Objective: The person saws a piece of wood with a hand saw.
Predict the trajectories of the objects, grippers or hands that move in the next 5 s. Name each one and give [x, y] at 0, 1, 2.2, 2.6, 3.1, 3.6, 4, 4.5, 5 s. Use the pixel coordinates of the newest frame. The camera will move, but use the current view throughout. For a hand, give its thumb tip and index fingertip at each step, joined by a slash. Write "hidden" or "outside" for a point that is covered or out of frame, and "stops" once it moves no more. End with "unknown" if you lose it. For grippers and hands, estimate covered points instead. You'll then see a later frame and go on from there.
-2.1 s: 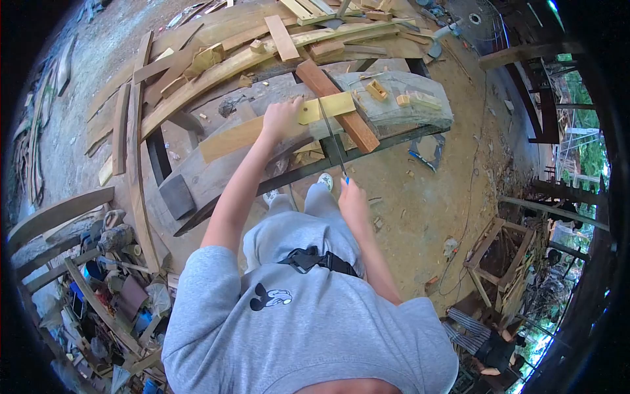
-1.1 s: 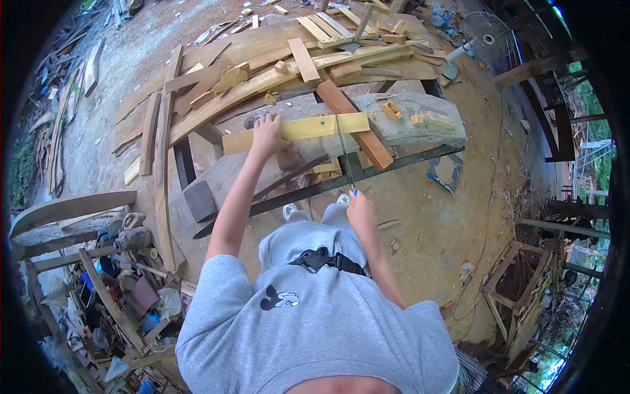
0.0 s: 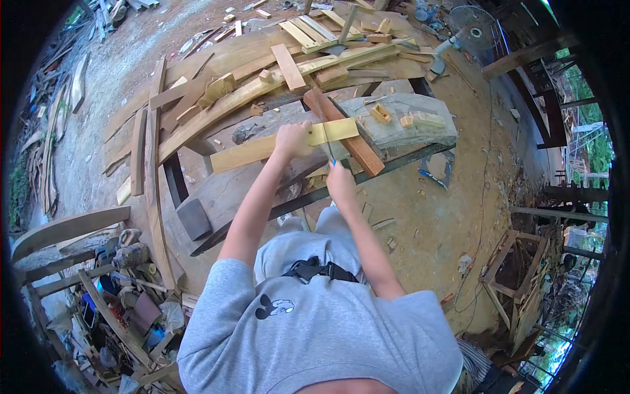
hand saw with blue handle: [328, 144] [335, 166] [331, 148] [334, 159] [334, 160] [332, 148] [330, 141] [337, 182] [337, 173]
left hand: [309, 144]/[305, 132] [311, 146]/[306, 132] [314, 147]/[308, 133] [318, 147]/[311, 133] [312, 147]/[309, 133] [312, 148]/[309, 134] [315, 157]/[312, 141] stops
right hand: [332, 165]/[333, 168] [342, 198]/[343, 200] [333, 164]/[332, 168] [341, 179]/[339, 182] [339, 189]/[340, 190] [337, 173]/[338, 178] [331, 168]/[333, 174] [343, 207]/[345, 211] [341, 205]/[343, 207]

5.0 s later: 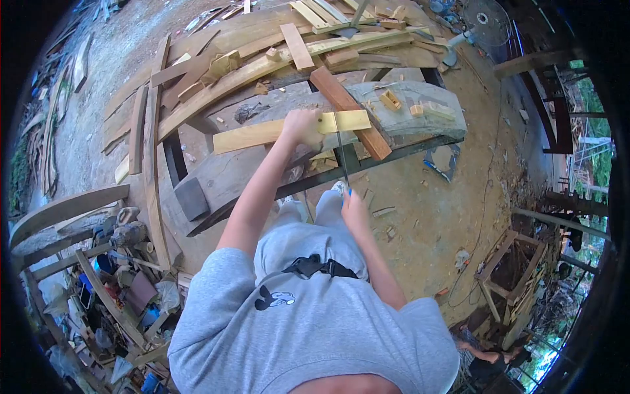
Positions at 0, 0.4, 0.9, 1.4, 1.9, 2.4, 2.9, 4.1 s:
hand saw with blue handle: [343, 158] [340, 138] [336, 123] [332, 113] [343, 143] [341, 139] [341, 139] [336, 121]
light yellow wooden plank: [291, 129] [292, 131] [291, 127] [287, 122] [284, 119] [284, 119] [283, 117] [287, 125]
left hand: [321, 136]/[315, 119] [320, 144]/[316, 127] [318, 126]/[313, 112] stops
right hand: [344, 191]/[346, 193] [338, 167]/[340, 173] [341, 149]/[343, 155] [337, 142]/[339, 148] [350, 176]/[351, 180] [347, 171]/[347, 177] [345, 174]/[347, 180] [341, 153]/[343, 157]

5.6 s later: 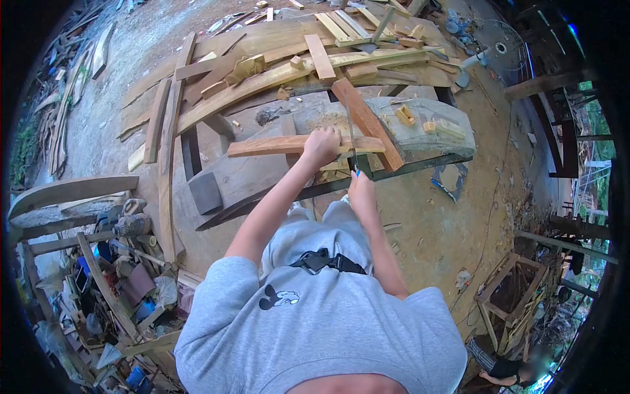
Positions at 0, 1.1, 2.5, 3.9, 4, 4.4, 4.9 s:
hand saw with blue handle: [352, 144] [355, 147] [356, 158] [383, 177] [381, 171] [363, 178] [352, 139]
right hand: [353, 173]/[354, 179] [360, 175]/[361, 183] [356, 189]/[356, 199] [379, 209]/[379, 219] [382, 202]/[382, 212] [369, 210]/[368, 217] [357, 166]/[359, 170]

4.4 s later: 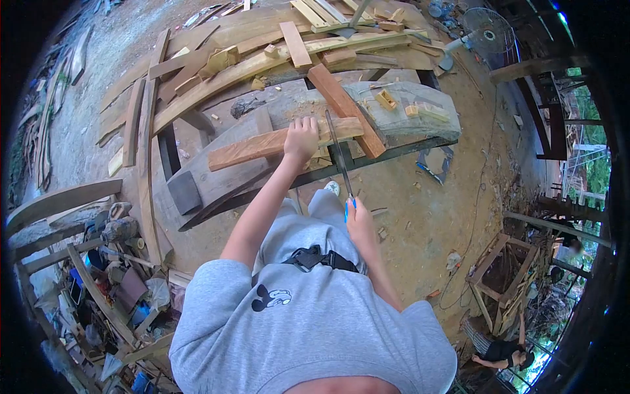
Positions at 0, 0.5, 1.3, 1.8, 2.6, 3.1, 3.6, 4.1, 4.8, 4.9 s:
hand saw with blue handle: [343, 167] [329, 127] [343, 133] [331, 149] [330, 151] [334, 160] [338, 162] [338, 161] [330, 131] [330, 130]
light yellow wooden plank: [285, 141] [286, 141] [284, 123] stops
left hand: [312, 131]/[310, 125] [312, 131]/[311, 126] [313, 137]/[311, 111] [314, 137]/[306, 115] [311, 133]/[303, 118] [312, 130]/[305, 117] [314, 133]/[306, 120] stops
right hand: [350, 201]/[350, 207] [336, 155]/[338, 159] [346, 162]/[346, 168] [332, 178]/[335, 181] [331, 180]/[333, 182] [338, 186]/[340, 190] [345, 194]/[347, 197] [344, 192]/[344, 194] [335, 154]/[337, 160] [334, 152]/[336, 156]

